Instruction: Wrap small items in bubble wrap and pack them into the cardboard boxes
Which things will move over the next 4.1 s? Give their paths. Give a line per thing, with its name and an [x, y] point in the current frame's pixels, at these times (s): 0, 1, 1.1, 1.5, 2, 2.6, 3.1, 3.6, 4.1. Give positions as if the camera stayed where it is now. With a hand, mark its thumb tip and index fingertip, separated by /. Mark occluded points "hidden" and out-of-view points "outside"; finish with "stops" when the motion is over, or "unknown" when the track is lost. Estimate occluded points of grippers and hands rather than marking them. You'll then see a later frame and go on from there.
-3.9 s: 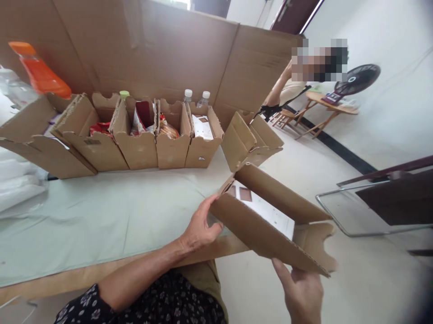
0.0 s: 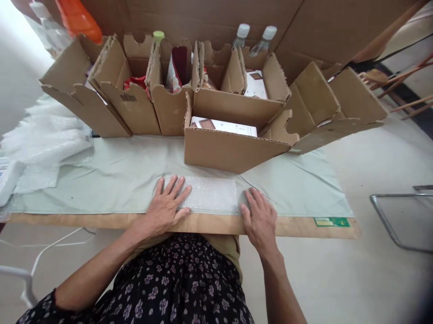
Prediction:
clear bubble wrap strip: [208, 195] [204, 199] [197, 197] [187, 193] [187, 193] [193, 197] [183, 197] outside [48, 158]
clear bubble wrap strip: hidden hidden hidden [45, 147] [70, 148] [142, 185] [129, 177] [129, 177] [156, 189]
left hand: [186, 205]/[189, 186] [167, 188]/[167, 185] [159, 181]/[157, 170] [103, 165]/[94, 152] [75, 169]/[73, 167] [131, 192]/[128, 179] [151, 196]/[137, 167] [31, 161]/outside [148, 186]/[149, 181]
right hand: [241, 202]/[241, 188] [231, 191]/[233, 192] [226, 191]/[228, 188] [210, 199]/[215, 186] [210, 198]/[213, 189] [210, 199]/[213, 189] [204, 199]/[201, 193] [170, 199]/[164, 184] [177, 202]/[166, 204]

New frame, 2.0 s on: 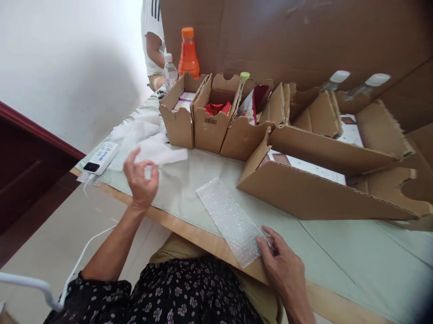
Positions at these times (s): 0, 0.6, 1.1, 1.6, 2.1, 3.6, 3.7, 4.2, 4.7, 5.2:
clear bubble wrap strip: [230, 221] [236, 228] [242, 228] [125, 134] [135, 153] stops
clear bubble wrap strip: [159, 151] [199, 199] [196, 189] [196, 189] [204, 206] [244, 227] [242, 227] [243, 235] [219, 229] [219, 201]
left hand: [155, 168]/[154, 166] [186, 201]/[188, 189] [208, 213]/[208, 184] [140, 155]/[134, 135] [198, 200]/[200, 195] [229, 232]/[237, 212] [224, 231]/[232, 214] [202, 202]/[199, 198] [218, 187]/[221, 169] [204, 222]/[203, 200]
right hand: [259, 238]/[261, 228] [259, 239]/[261, 229] [271, 242]/[269, 234] [222, 223]/[220, 205] [224, 227]/[213, 225] [252, 240]/[253, 220] [249, 241]/[247, 222] [297, 256]/[295, 257] [229, 270]/[225, 246] [236, 240]/[234, 218]

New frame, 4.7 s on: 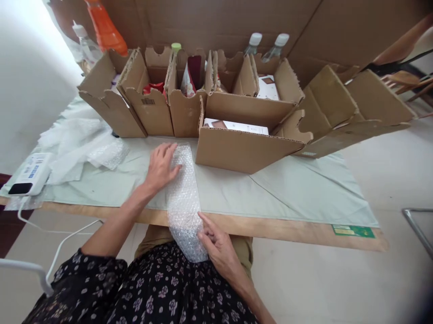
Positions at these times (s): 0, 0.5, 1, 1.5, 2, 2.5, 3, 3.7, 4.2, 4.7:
clear bubble wrap strip: [185, 202] [179, 178] [177, 178] [175, 184] [176, 190] [179, 195] [178, 199] [342, 123] [281, 135] [279, 136]
left hand: [177, 166]/[175, 148] [170, 202]/[167, 182] [170, 208]/[169, 187] [167, 204]/[170, 199] [167, 203]/[170, 196] [168, 202]/[170, 194] [171, 204]/[172, 195] [198, 190]/[199, 182] [202, 194]/[208, 190] [198, 188]/[201, 178]
right hand: [197, 232]/[193, 215] [196, 205]/[196, 189] [195, 208]/[184, 205] [191, 203]/[186, 196] [187, 205]/[182, 196] [188, 205]/[184, 195] [186, 202]/[181, 196] [333, 134]/[351, 117] [285, 131]/[286, 140] [311, 118]/[310, 116]

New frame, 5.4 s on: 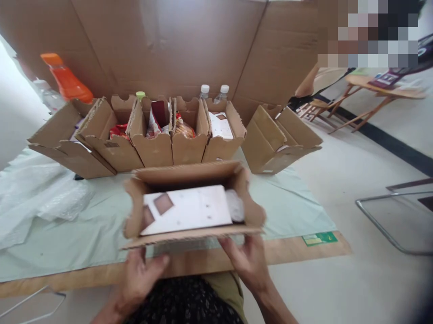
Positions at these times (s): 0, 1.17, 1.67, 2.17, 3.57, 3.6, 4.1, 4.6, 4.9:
cardboard box with white carton inside: [193, 207] [257, 201] [291, 187] [285, 178] [254, 134] stops
cardboard box with white carton inside: [222, 131] [222, 131] [222, 131] [222, 131] [222, 131] [222, 131] [230, 154] [280, 219] [220, 176]
left hand: [165, 241]/[153, 209] [205, 210]/[204, 193] [244, 204]/[236, 174] [258, 188]/[244, 168] [236, 174]/[235, 166] [236, 173]/[236, 166] [213, 203]/[212, 191] [224, 230]/[210, 193] [181, 205]/[165, 177]

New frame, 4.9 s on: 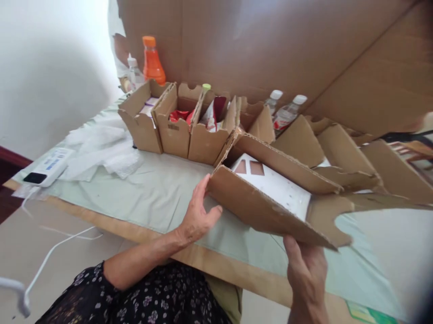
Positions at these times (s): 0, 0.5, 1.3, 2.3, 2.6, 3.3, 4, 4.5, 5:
cardboard box with white carton inside: [274, 193] [252, 172] stops
clear bubble wrap strip: [95, 159] [95, 159] [84, 139] [179, 196] [197, 213] [214, 216] [220, 219] [200, 239] [188, 228]
left hand: [219, 206]/[211, 173] [132, 170]/[127, 157] [62, 148]/[61, 151] [109, 166]/[96, 158] [108, 173]/[97, 157] [191, 223]/[200, 209] [174, 202]/[175, 193] [166, 190]/[166, 175] [170, 246]/[186, 230]
right hand: [283, 230]/[287, 223] [248, 220]/[261, 212] [211, 215]/[214, 207] [201, 199]/[203, 205] [222, 218]/[229, 225] [233, 234]/[235, 217] [278, 246]/[274, 236] [230, 270]/[238, 248] [203, 267]/[214, 243]

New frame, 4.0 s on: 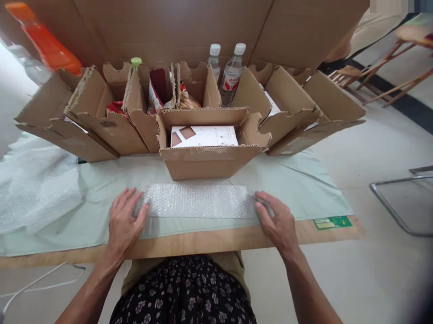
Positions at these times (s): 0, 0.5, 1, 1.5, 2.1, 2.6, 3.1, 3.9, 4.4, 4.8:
clear bubble wrap strip: [198, 201] [180, 230] [166, 224] [150, 202] [161, 217] [169, 221] [172, 217] [174, 198] [192, 214] [237, 188]
left hand: [147, 203]/[146, 194] [133, 194]/[128, 179] [153, 249]/[162, 227] [152, 223]/[143, 201] [161, 244]/[166, 236] [162, 252]/[165, 242] [167, 242]/[166, 224] [160, 209]/[153, 192] [192, 216]/[184, 203] [216, 207]/[206, 182]
right hand: [255, 202]/[252, 194] [217, 244]/[222, 219] [191, 253]/[199, 225] [179, 232]/[168, 221] [179, 234]/[173, 226] [179, 240]/[170, 237] [182, 233]/[176, 223] [186, 201]/[179, 194] [202, 219]/[200, 201] [250, 194]/[244, 176]

